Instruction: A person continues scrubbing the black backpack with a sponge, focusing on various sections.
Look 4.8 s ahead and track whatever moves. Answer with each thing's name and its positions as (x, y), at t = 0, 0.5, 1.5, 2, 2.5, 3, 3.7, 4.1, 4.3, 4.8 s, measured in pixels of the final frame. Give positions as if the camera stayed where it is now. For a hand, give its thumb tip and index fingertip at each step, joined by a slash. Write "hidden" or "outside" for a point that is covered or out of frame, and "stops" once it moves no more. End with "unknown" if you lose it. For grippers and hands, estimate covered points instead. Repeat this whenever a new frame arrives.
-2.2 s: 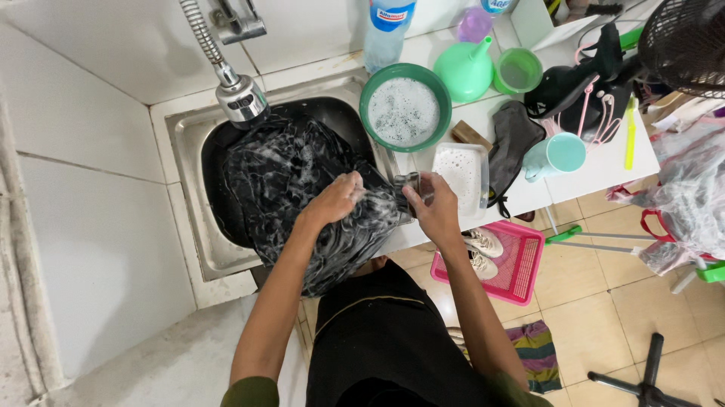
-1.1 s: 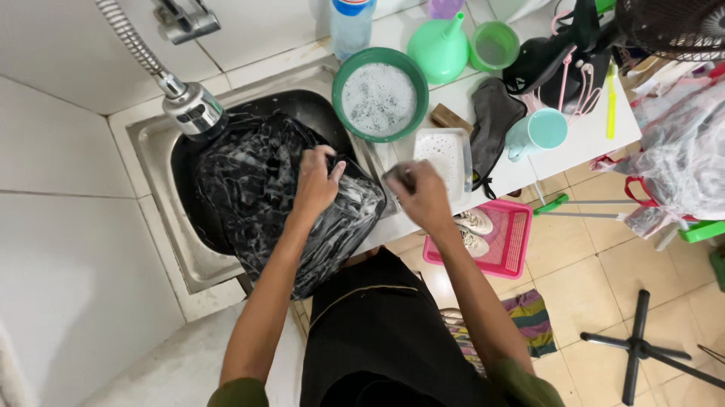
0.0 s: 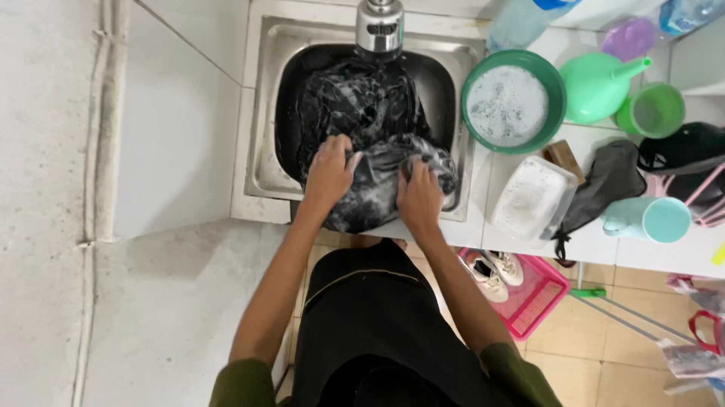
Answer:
dark scrubbing sponge: (410, 167) (369, 180) (435, 148) (394, 176) (347, 182) (436, 154) (439, 151) (385, 183) (358, 178) (377, 166)
left hand: (360, 153)/(350, 148) (320, 190)/(323, 182) (334, 188)/(332, 179) (329, 175)/(335, 197) (328, 174)/(336, 184) (322, 176)/(333, 196) (315, 196)/(325, 194) (336, 179)/(319, 176) (323, 170)/(326, 166) (314, 161)/(326, 169)
right hand: (398, 174)/(415, 162) (362, 188)/(368, 170) (427, 154)/(443, 141) (388, 188)/(389, 170) (340, 189)/(354, 175) (425, 167)/(433, 150) (428, 157)/(437, 139) (378, 182)/(384, 170) (350, 182)/(354, 167) (366, 170)/(375, 156)

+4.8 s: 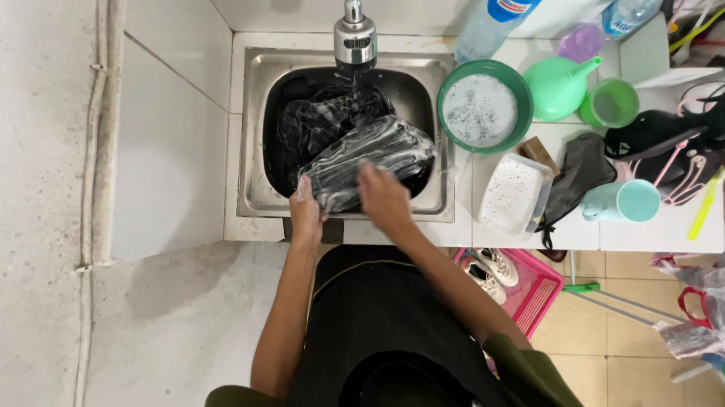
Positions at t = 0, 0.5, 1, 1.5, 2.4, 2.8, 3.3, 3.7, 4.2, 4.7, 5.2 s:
black backpack: (351, 149) (348, 156) (347, 162) (347, 165) (350, 166) (351, 160) (349, 167) (350, 164) (351, 163) (351, 150) (335, 158)
dark scrubbing sponge: (366, 175) (374, 181) (374, 171) (411, 155) (366, 194) (333, 229) (371, 220) (323, 222) (358, 203) (439, 171) (441, 187)
left hand: (305, 178)/(316, 185) (304, 189)/(306, 187) (316, 212)/(323, 209) (305, 217)/(307, 208) (317, 211)/(314, 214) (327, 222)/(306, 213) (311, 209)/(304, 208) (306, 208)/(310, 203) (337, 243)/(309, 215) (353, 194)/(346, 195) (231, 205)/(222, 203)
right hand: (356, 180)/(363, 166) (368, 188)/(371, 174) (368, 178)/(371, 167) (405, 163)/(405, 152) (359, 195)/(359, 189) (327, 236)/(326, 225) (367, 227)/(367, 224) (324, 220)/(320, 214) (354, 210)/(352, 200) (438, 167)/(438, 161) (430, 180)/(442, 174)

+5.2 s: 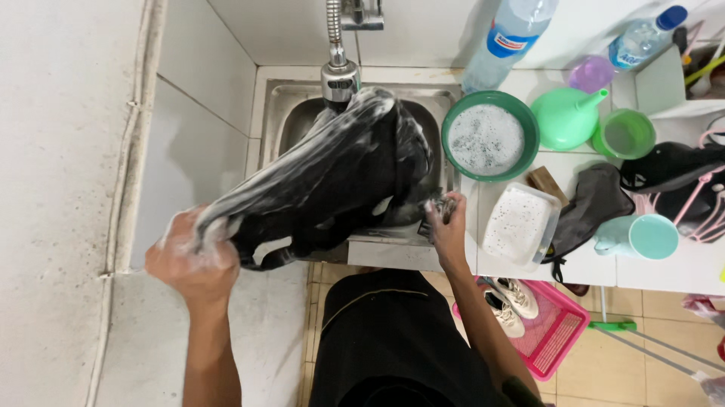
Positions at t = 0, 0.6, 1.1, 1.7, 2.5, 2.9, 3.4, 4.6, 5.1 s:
black backpack: (328, 181) (312, 208) (314, 197) (332, 182) (328, 179) (326, 177) (326, 188) (325, 185) (321, 178)
dark scrubbing sponge: (439, 210) (398, 223) (412, 197) (405, 228) (522, 225) (467, 197) (396, 188) (264, 219) (267, 198)
left hand: (225, 222)/(221, 219) (277, 235)/(255, 238) (274, 197)/(254, 182) (299, 204)/(270, 163) (385, 218)/(388, 200) (273, 221)/(246, 234) (257, 232)/(260, 231) (253, 219)/(269, 236) (258, 195)/(256, 200)
right hand: (429, 203)/(442, 198) (378, 222)/(392, 218) (394, 191)/(406, 183) (386, 230)/(414, 210) (508, 222)/(529, 226) (453, 198)/(475, 181) (390, 191)/(393, 177) (268, 223)/(261, 207) (263, 201)/(265, 191)

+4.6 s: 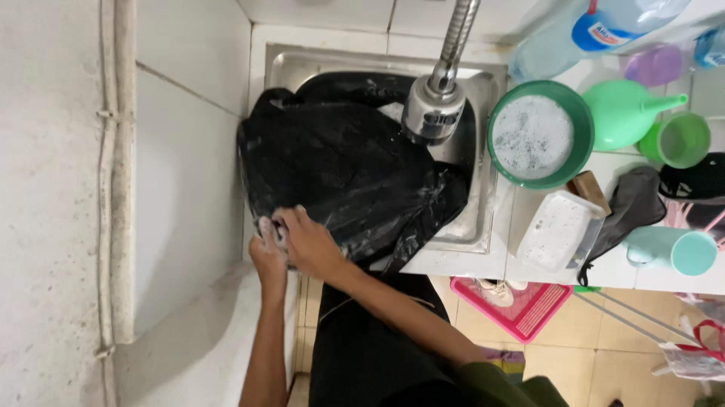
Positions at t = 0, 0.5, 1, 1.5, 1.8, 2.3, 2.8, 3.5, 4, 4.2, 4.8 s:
black backpack: (346, 181) (348, 179) (337, 189) (357, 179) (357, 179) (350, 186) (337, 195) (350, 192) (356, 196) (343, 192) (341, 189)
dark scrubbing sponge: (280, 227) (282, 202) (332, 185) (431, 171) (524, 203) (546, 208) (399, 152) (308, 167) (318, 177) (251, 208) (481, 202)
left hand: (262, 223)/(280, 239) (273, 200)/(265, 200) (271, 219)/(272, 218) (323, 222)/(303, 187) (438, 222)/(421, 201) (285, 217)/(258, 204) (252, 209)/(246, 212) (260, 195)/(249, 193) (257, 207)/(259, 201) (251, 213)/(258, 209) (395, 212)/(376, 186)
right hand: (285, 232)/(276, 213) (278, 206)/(278, 192) (326, 192)/(325, 185) (421, 179)/(424, 168) (513, 202)/(530, 186) (531, 206)/(556, 193) (394, 156)/(392, 140) (316, 172)/(314, 157) (323, 174)/(325, 165) (255, 215)/(252, 203) (474, 199)/(482, 185)

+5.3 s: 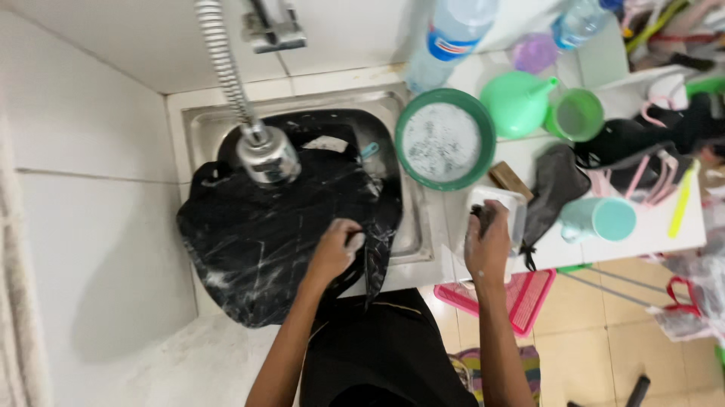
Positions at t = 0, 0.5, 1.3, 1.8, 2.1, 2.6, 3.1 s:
black backpack: (283, 232) (294, 231) (283, 235) (289, 241) (276, 238) (282, 248) (297, 233)
dark scrubbing sponge: (484, 217) (189, 217) (329, 146) (256, 193) (309, 150) (324, 163) (170, 230)
left hand: (356, 234)/(349, 220) (184, 240)/(184, 240) (178, 248)/(194, 242) (197, 246)/(205, 246) (189, 247)/(197, 250) (191, 253)/(198, 258) (184, 245)/(180, 239)
right hand: (470, 217)/(483, 200) (195, 215)/(190, 200) (319, 163)/(320, 148) (253, 200)/(248, 191) (305, 166)/(309, 160) (320, 171)/(314, 155) (167, 228)/(170, 215)

